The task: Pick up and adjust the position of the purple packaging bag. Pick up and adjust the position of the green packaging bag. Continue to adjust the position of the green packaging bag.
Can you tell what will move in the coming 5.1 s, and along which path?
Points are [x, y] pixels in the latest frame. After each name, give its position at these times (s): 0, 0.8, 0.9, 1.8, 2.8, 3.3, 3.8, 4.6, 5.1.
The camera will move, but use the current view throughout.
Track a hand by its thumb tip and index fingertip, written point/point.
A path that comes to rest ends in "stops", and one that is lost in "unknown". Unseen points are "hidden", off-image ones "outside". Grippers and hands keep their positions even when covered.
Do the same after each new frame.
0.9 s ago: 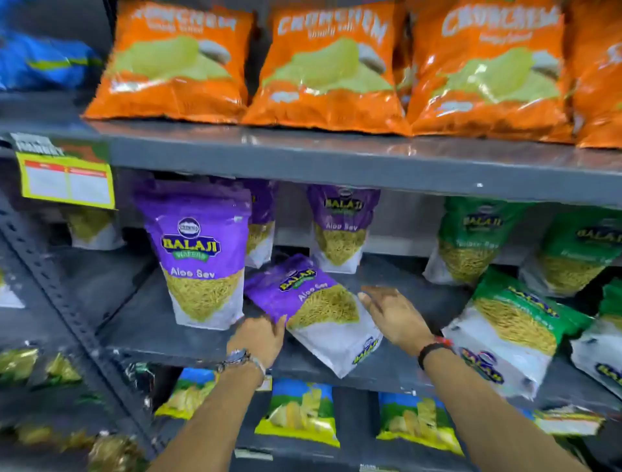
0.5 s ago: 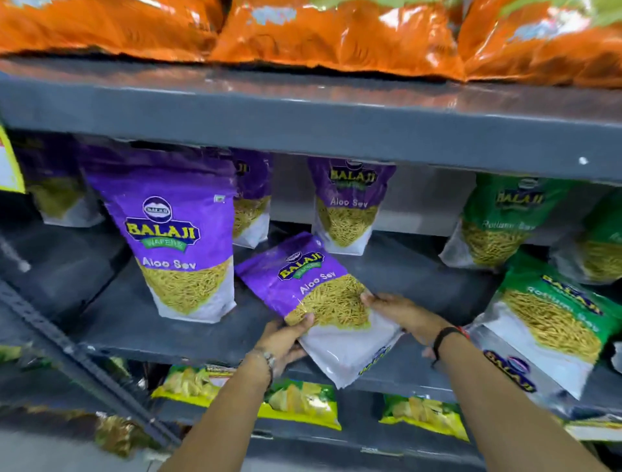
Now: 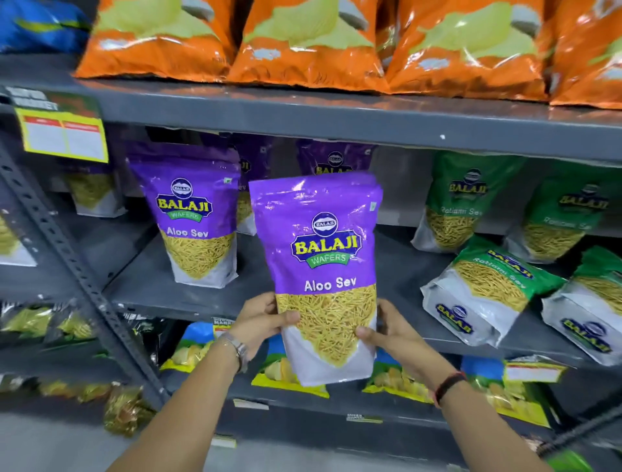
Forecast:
purple Balaji Aloo Sev bag: [323, 277] [318, 224] stops
green Balaji Ratlami Sev bag: [486, 290] [486, 290] [486, 290] [490, 286] [547, 257] [484, 240] [485, 234] stops
green Balaji Ratlami Sev bag: [591, 307] [591, 307] [591, 307] [591, 307] [591, 307] [591, 307] [579, 314] [591, 313] outside
left hand: [299, 317]/[300, 300] [295, 262]/[295, 243] [296, 259]/[291, 243] [473, 274]/[452, 285] [502, 312]/[491, 279] [462, 279]/[440, 255] [568, 296]/[562, 298] outside/[601, 324] outside
right hand: [353, 330]/[358, 308] [337, 263]/[344, 242] [337, 260]/[342, 242] [501, 295]/[489, 305] [540, 309]/[543, 275] [487, 277]/[491, 254] outside outside outside

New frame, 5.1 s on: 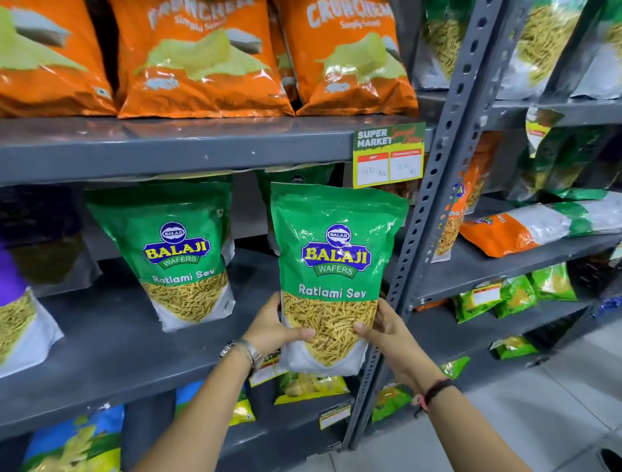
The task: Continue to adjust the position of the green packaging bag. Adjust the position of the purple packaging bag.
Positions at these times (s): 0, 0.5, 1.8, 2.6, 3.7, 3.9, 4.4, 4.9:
green Balaji Ratlami Sev bag: [175, 253] [175, 253] [175, 253] [175, 253] [206, 261] [205, 262] [205, 259] [211, 258]
green Balaji Ratlami Sev bag: [332, 277] [316, 243] [324, 245] [331, 242] stops
left hand: [315, 333]/[301, 295] [306, 283]/[286, 264] [307, 308]/[290, 295] [187, 332]/[141, 315] [195, 337]/[175, 320] [194, 337]/[175, 321] [188, 336]/[168, 314] [10, 382]/outside
right hand: [352, 326]/[353, 302] [328, 268]/[331, 248] [336, 300]/[341, 280] [261, 310]/[262, 293] [231, 325]/[242, 304] [231, 323]/[242, 301] [229, 325]/[249, 290] [100, 335]/[114, 307]

